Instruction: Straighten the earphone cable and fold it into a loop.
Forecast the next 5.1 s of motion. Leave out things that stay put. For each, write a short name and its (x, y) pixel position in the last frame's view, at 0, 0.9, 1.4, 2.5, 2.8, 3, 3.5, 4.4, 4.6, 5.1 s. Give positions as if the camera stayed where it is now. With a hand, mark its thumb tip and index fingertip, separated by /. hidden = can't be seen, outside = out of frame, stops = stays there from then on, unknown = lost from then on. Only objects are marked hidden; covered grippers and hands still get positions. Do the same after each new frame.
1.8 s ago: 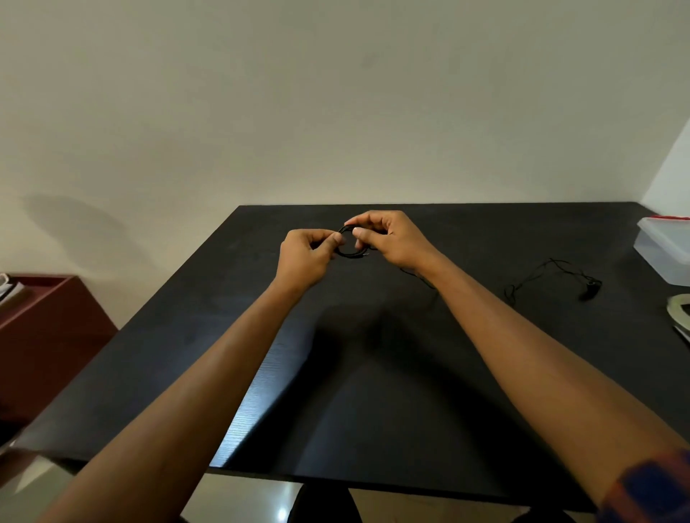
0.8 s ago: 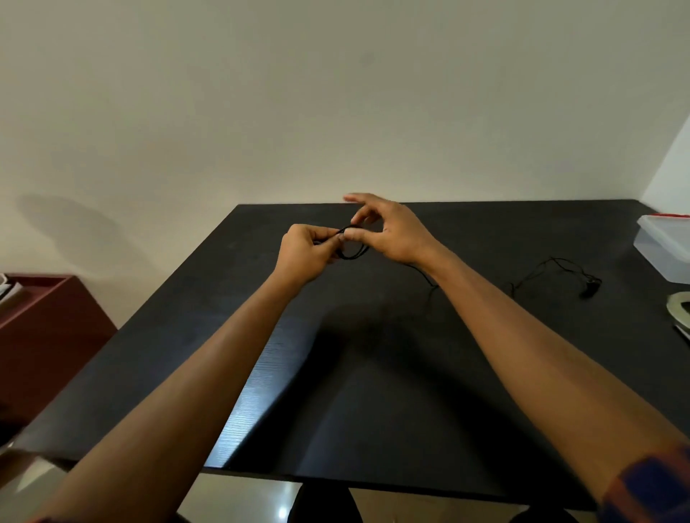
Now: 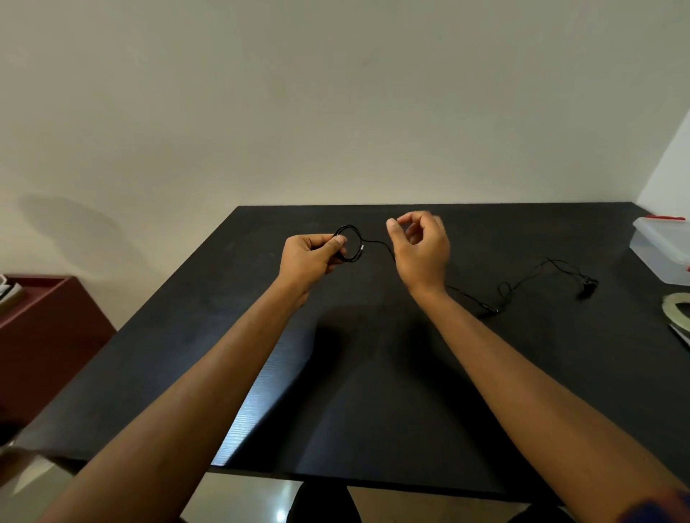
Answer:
black wired earphones: (359, 242) (353, 240) (357, 242) (360, 238) (363, 239) (362, 240) (365, 247) (357, 242) (368, 273) (369, 274)
left hand: (340, 238)/(346, 243) (339, 243)/(345, 249) (343, 247)/(348, 255) (345, 246)/(346, 248) (346, 245)/(350, 248) (345, 245)/(349, 248) (347, 247)/(352, 250) (348, 255)/(351, 258) (353, 257)/(344, 232) (353, 249)/(358, 252)
right hand: (392, 219)/(397, 227) (359, 248)/(357, 240) (361, 249)/(359, 245) (361, 248)/(367, 231) (364, 249)/(364, 227) (366, 246)/(373, 220) (373, 248)/(367, 241) (364, 246)/(364, 239) (361, 258)/(357, 249) (361, 256)/(358, 244)

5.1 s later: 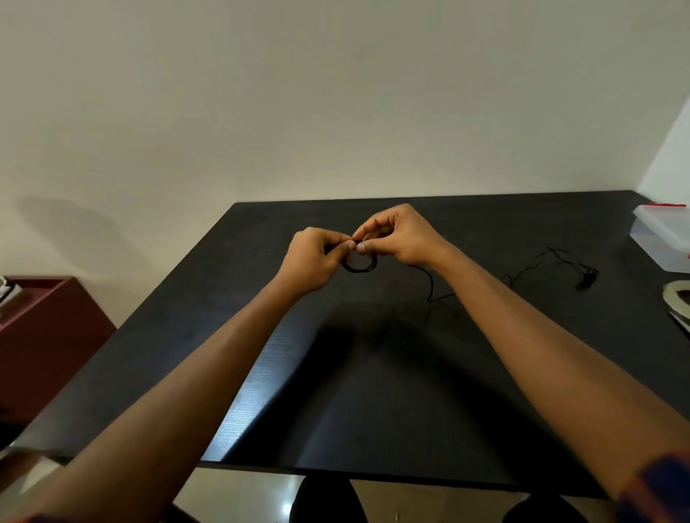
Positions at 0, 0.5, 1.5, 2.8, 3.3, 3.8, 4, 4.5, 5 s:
black wired earphones: (367, 267) (366, 252) (371, 255) (379, 258) (383, 260) (383, 253) (379, 249) (384, 251) (377, 245)
left hand: (350, 243)/(356, 246) (341, 229)/(351, 235) (356, 232)/(369, 241) (355, 230)/(362, 247) (366, 233)/(383, 248) (361, 230)/(370, 244) (356, 226)/(367, 236) (367, 227)/(372, 243) (353, 220)/(362, 234)
right hand: (359, 250)/(355, 238) (364, 231)/(352, 229) (363, 227)/(360, 220) (375, 234)/(368, 232) (376, 239)/(372, 238) (380, 226)/(369, 226) (376, 223)/(365, 226) (375, 230)/(370, 235) (381, 217)/(363, 218)

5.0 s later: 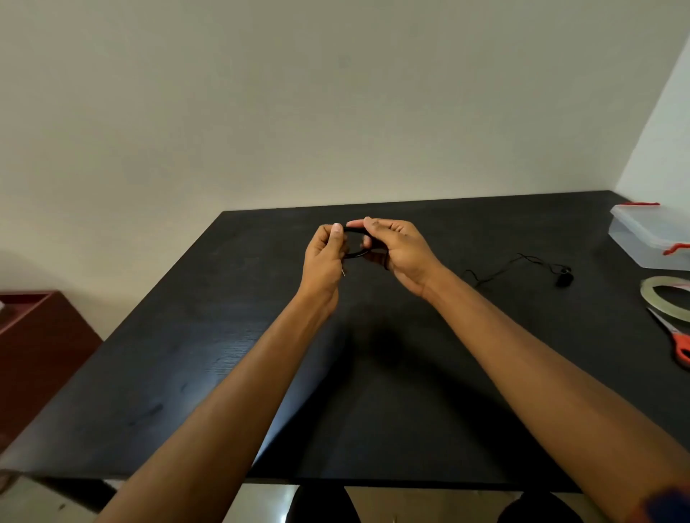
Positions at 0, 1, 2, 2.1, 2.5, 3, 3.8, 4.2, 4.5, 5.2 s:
black wired earphones: (363, 250) (369, 266) (366, 257) (364, 256) (359, 260) (353, 257) (349, 244) (351, 249) (355, 271) (362, 265)
left hand: (339, 226)/(347, 240) (345, 235)/(349, 256) (347, 231)/(363, 238) (346, 232)/(359, 237) (343, 238)/(359, 240) (334, 243)/(352, 249) (328, 241)/(345, 252) (334, 245)/(351, 254) (342, 233)/(356, 250) (343, 236)/(346, 260)
right hand: (366, 223)/(348, 224) (363, 238)/(355, 238) (382, 233)/(355, 221) (391, 243)/(357, 221) (364, 256)/(354, 234) (358, 245)/(355, 231) (351, 249)/(362, 225) (363, 243)/(361, 226) (356, 255)/(346, 231) (356, 248)/(345, 230)

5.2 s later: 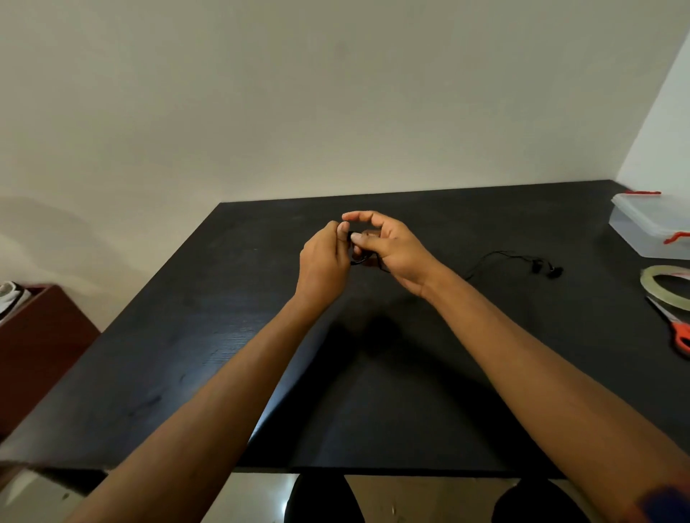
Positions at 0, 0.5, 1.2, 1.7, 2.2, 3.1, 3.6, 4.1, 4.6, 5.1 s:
black wired earphones: (360, 256) (358, 252) (365, 256) (366, 258) (371, 257) (380, 261) (372, 261) (372, 260) (378, 269) (379, 256)
left hand: (341, 226)/(343, 250) (335, 223)/(346, 235) (347, 234)/(360, 255) (351, 233)/(365, 251) (357, 241)/(373, 253) (374, 235)/(384, 247) (358, 235)/(370, 251) (358, 239)/(370, 245) (365, 251)/(371, 260) (371, 248)/(376, 244)
right hand: (354, 238)/(342, 220) (362, 229)/(342, 225) (370, 232)/(360, 228) (363, 228)/(363, 224) (378, 219)/(367, 215) (381, 217)/(373, 214) (370, 223)/(363, 246) (370, 222)/(371, 256) (362, 236)/(379, 263) (377, 220)/(389, 252)

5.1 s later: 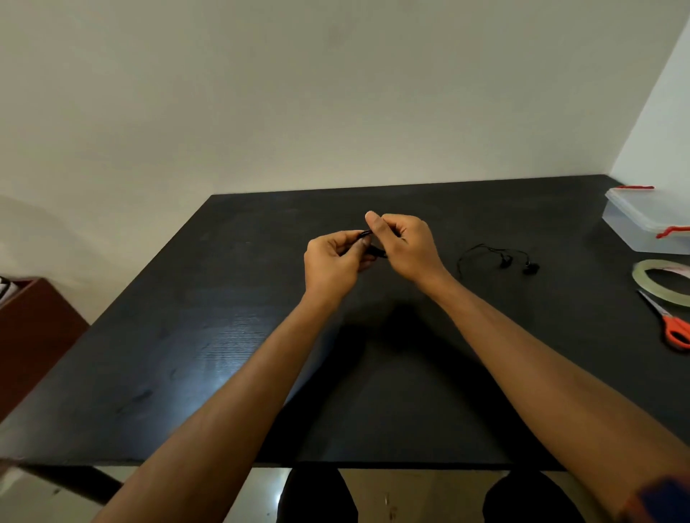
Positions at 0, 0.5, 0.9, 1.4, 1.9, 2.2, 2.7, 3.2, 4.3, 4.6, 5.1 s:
black wired earphones: (373, 249) (370, 264) (375, 250) (373, 240) (377, 250) (375, 247) (364, 236) (363, 238) (359, 229) (345, 234) (344, 255)
left hand: (364, 241)/(370, 237) (365, 260)/(370, 260) (355, 255)/(359, 254) (365, 251)/(367, 250) (372, 263)/(374, 261) (362, 258)/(363, 256) (353, 251)/(353, 249) (354, 255)/(353, 254) (361, 248)/(357, 245) (354, 255)/(354, 251) (344, 247)/(342, 243)
right hand: (371, 212)/(383, 246) (353, 229)/(374, 260) (365, 219)/(361, 229) (396, 203)/(373, 226) (399, 202)/(386, 232) (391, 191)/(367, 216) (362, 258)/(367, 225) (382, 234)/(373, 230) (365, 235)/(357, 230) (356, 234)/(346, 241) (350, 244)/(349, 248)

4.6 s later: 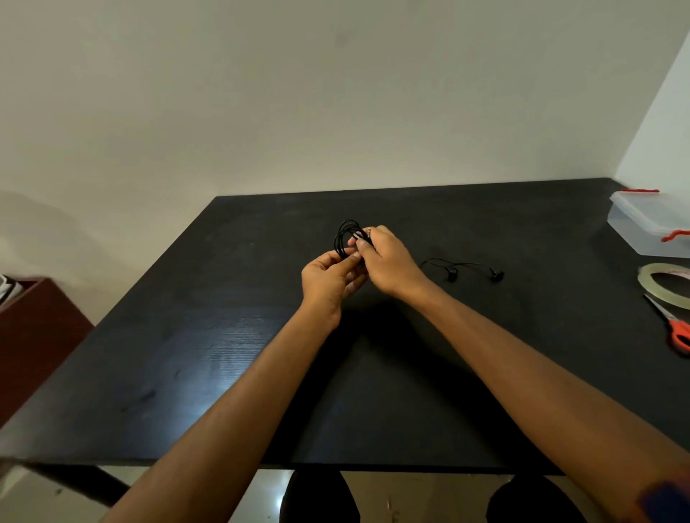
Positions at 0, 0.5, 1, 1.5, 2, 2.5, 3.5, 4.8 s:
black wired earphones: (349, 236) (349, 256) (351, 259) (353, 269) (349, 265) (351, 270) (345, 254) (347, 254)
left hand: (359, 256)/(358, 253) (349, 249)/(346, 244) (355, 247)/(352, 243) (343, 241)/(344, 247) (342, 241)/(340, 243) (346, 250)/(353, 252) (328, 234)/(334, 233) (326, 236)/(328, 213)
right hand: (361, 236)/(351, 243) (355, 246)/(353, 250) (359, 253)/(353, 259) (350, 257)/(339, 248) (355, 245)/(343, 241) (353, 254)/(345, 242) (349, 247)/(336, 241) (346, 246)/(336, 239)

